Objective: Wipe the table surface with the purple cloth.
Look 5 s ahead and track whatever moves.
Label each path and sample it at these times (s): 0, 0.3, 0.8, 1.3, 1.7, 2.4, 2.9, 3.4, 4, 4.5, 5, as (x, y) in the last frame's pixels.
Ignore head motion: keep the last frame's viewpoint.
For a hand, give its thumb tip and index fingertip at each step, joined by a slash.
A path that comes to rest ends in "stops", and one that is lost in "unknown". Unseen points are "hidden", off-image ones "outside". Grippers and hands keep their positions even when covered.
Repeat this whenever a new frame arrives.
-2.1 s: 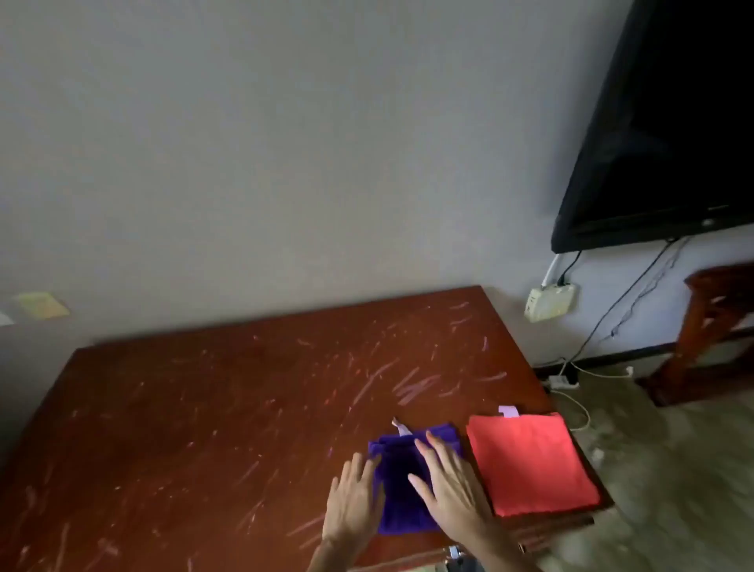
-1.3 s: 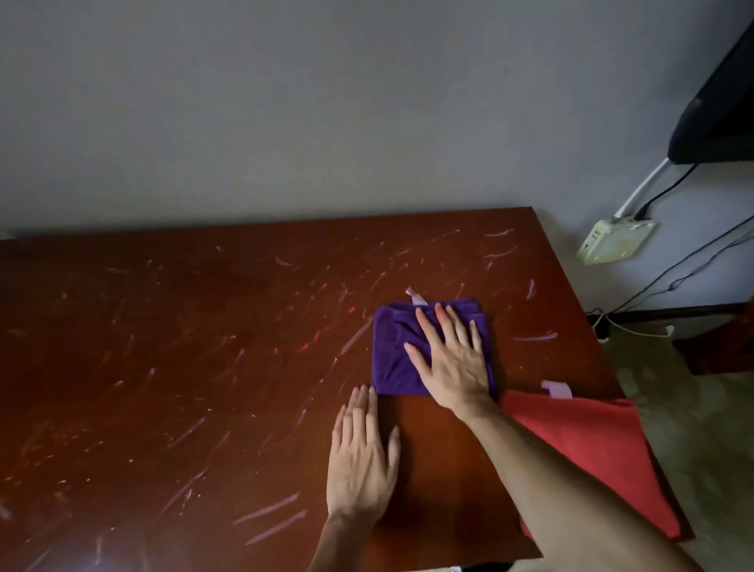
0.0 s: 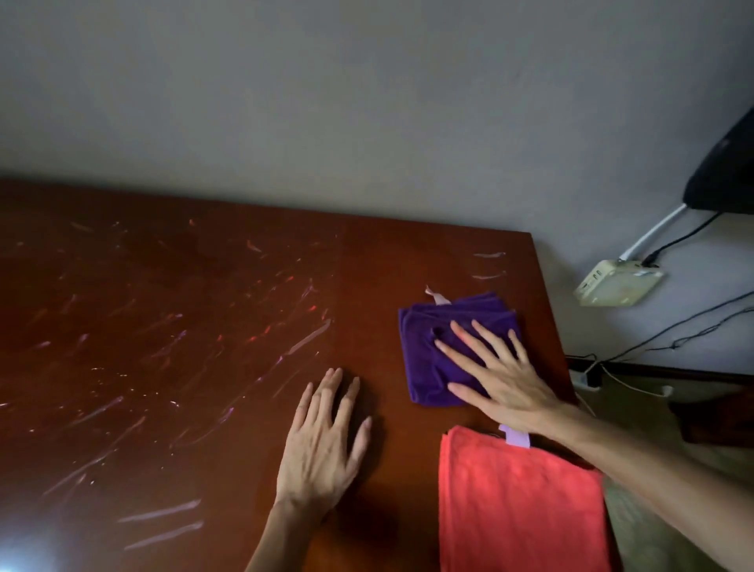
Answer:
purple cloth: (459, 350) (467, 360) (480, 258) (487, 384) (415, 318) (323, 332) (249, 503) (185, 315) (276, 530) (75, 449) (184, 454)
left hand: (370, 421)/(359, 383) (377, 429)/(373, 390) (375, 423)/(375, 386) (340, 465)/(345, 433) (296, 500)/(310, 451) (267, 500)/(269, 480) (36, 561)/outside (44, 531)/(30, 543) outside/(35, 558) outside (35, 535)/(32, 538)
right hand: (456, 387)/(444, 343) (450, 377)/(439, 344) (455, 264)/(460, 236) (469, 423)/(457, 371) (386, 329)/(374, 299) (286, 354)/(286, 317) (166, 566)/(195, 483) (124, 342)/(143, 300) outside/(236, 570) outside/(0, 478) (148, 524)/(136, 476)

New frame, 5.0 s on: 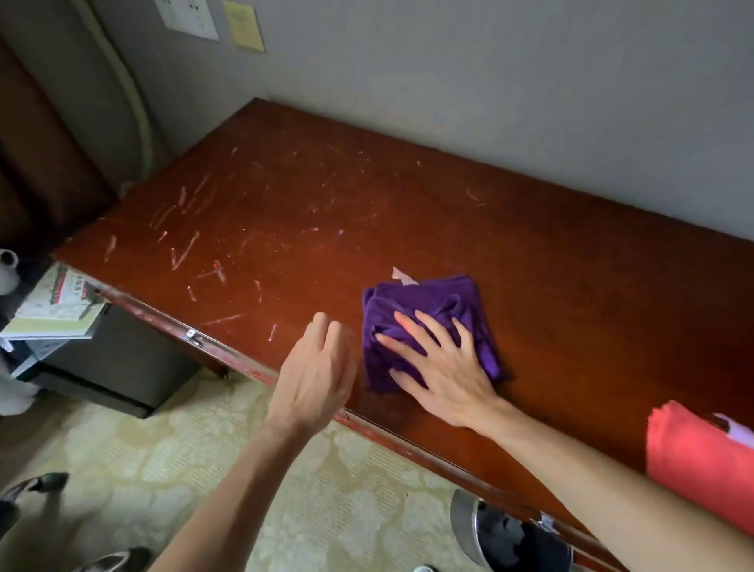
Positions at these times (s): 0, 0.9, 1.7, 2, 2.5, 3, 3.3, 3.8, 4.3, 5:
purple cloth: (429, 334) (467, 176) (416, 295) (357, 353) (335, 200) (324, 234) (301, 335) (272, 205) (290, 162) (407, 245)
left hand: (349, 345)/(346, 346) (396, 312)/(396, 288) (341, 325)/(348, 323) (239, 304)/(248, 301) (251, 330)/(258, 305) (245, 317)/(249, 303) (225, 307)/(222, 304) (231, 301)/(233, 291) (287, 273)/(292, 249) (333, 267)/(326, 229)
right hand: (398, 374)/(387, 338) (443, 185)/(445, 164) (386, 319)/(385, 288) (309, 382)/(308, 344) (293, 206)/(302, 184) (286, 253)/(288, 229) (249, 360)/(257, 320) (233, 223)/(239, 201) (256, 171)/(260, 155) (368, 257)/(372, 229)

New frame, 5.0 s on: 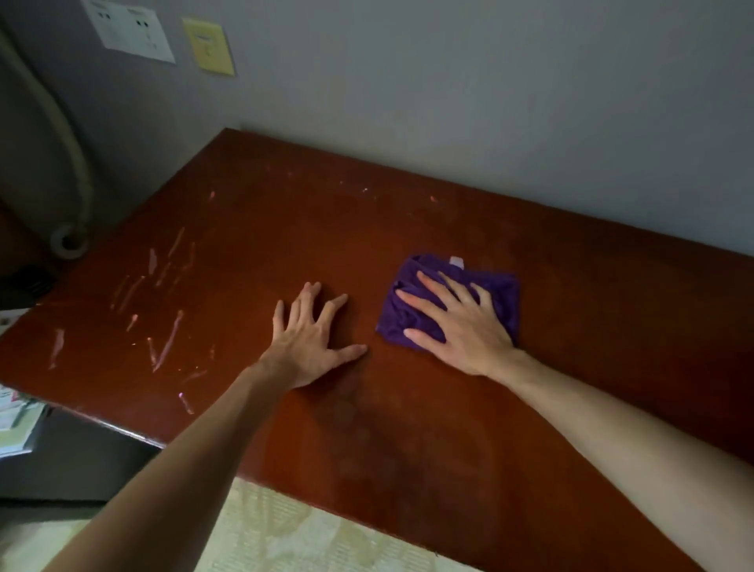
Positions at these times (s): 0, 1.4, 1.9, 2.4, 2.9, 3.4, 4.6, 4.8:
purple cloth: (451, 307) (353, 240) (302, 157) (394, 260) (372, 175) (355, 202) (75, 294) (102, 301)
left hand: (368, 345)/(346, 293) (283, 270)/(280, 243) (280, 267)/(276, 235) (282, 269)/(279, 238) (282, 267)/(278, 236) (280, 266)/(279, 237) (15, 388)/(21, 377) (18, 395)/(22, 388)
right hand: (407, 326)/(402, 288) (320, 263)/(305, 236) (270, 165)/(270, 148) (368, 288)/(355, 253) (341, 188)/(340, 165) (329, 219)/(322, 197) (30, 329)/(13, 309) (71, 345)/(50, 324)

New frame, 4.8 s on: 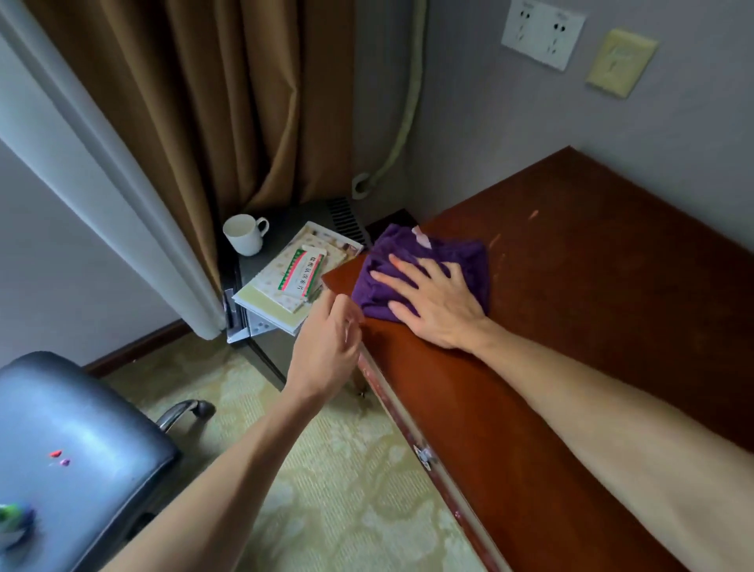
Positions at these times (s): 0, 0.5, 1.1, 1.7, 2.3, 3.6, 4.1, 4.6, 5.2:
purple cloth: (424, 276) (527, 341) (555, 188) (549, 357) (612, 189) (667, 231) (683, 329) outside outside
left hand: (353, 324)/(359, 320) (443, 293)/(436, 271) (457, 255)/(454, 228) (478, 252)/(483, 238) (491, 242)/(503, 223) (576, 289)/(585, 265) (568, 290)/(577, 267) outside outside
right hand: (392, 301)/(380, 272) (477, 352)/(473, 301) (513, 171)/(541, 155) (494, 337)/(521, 291) (570, 169)/(600, 151) (615, 207)/(657, 186) (629, 297)/(679, 275) outside outside

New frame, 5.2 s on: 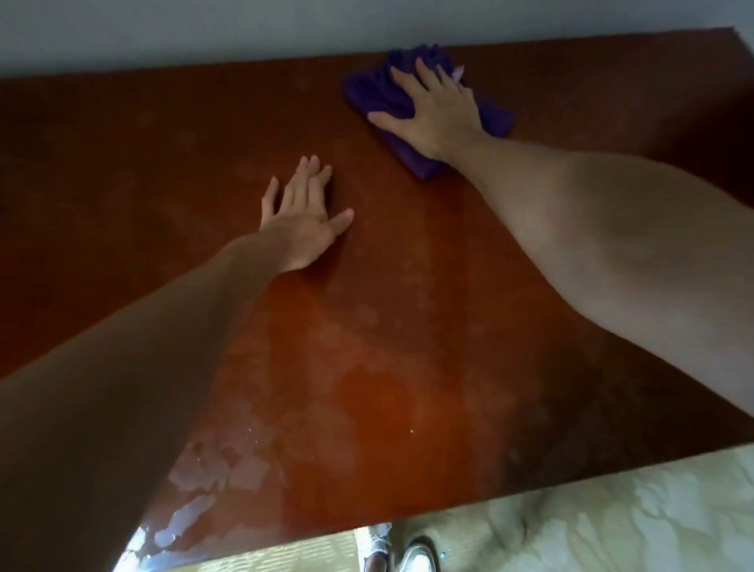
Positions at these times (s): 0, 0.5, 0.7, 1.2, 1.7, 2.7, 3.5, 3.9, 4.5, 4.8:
purple cloth: (425, 109) (440, 450) (507, 440) (510, 181) (526, 108) (670, 146) outside outside (648, 69) (653, 115)
left hand: (348, 208)/(330, 165) (358, 264)/(331, 216) (408, 285)/(389, 236) (465, 197)/(437, 150) (479, 193)/(444, 146) (642, 153)/(628, 129) (675, 137)/(664, 109) (689, 194)/(640, 143) (664, 188)/(601, 126) (632, 172)/(586, 115)
right hand: (365, 116)/(395, 69) (381, 501)/(405, 403) (457, 492)/(489, 397) (466, 156)/(500, 114) (486, 91)/(516, 56) (647, 121)/(672, 87) outside outside (618, 56)/(632, 23) (628, 100)/(644, 63)

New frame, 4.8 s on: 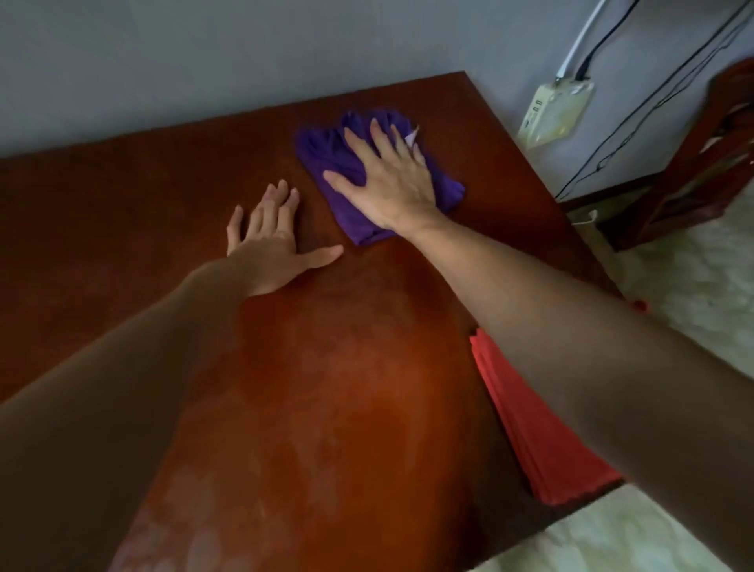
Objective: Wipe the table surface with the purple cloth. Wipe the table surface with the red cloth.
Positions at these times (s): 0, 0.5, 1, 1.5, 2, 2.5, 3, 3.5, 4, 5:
purple cloth: (377, 175) (403, 434) (432, 472) stops
red cloth: (544, 430) (544, 430) (544, 430) (569, 378) (486, 208) (441, 99) (499, 294) (412, 228) (333, 126) (527, 314)
left hand: (340, 248)/(294, 188) (322, 494)/(297, 410) (326, 466)/(308, 425) (480, 416)/(465, 376) (440, 361)/(416, 328) (427, 360)/(410, 330) (416, 382)/(395, 377) (415, 423)/(398, 382) (408, 419)/(393, 376) (434, 455)/(399, 396)
right hand: (326, 169)/(347, 124) (353, 452)/(372, 371) (507, 428)/(501, 359) (550, 390)/(537, 328) (466, 224)/(450, 181) (406, 114)/(405, 76) (481, 324)/(456, 258) (379, 259)/(368, 202) (293, 145)/(295, 102) (492, 342)/(480, 273)

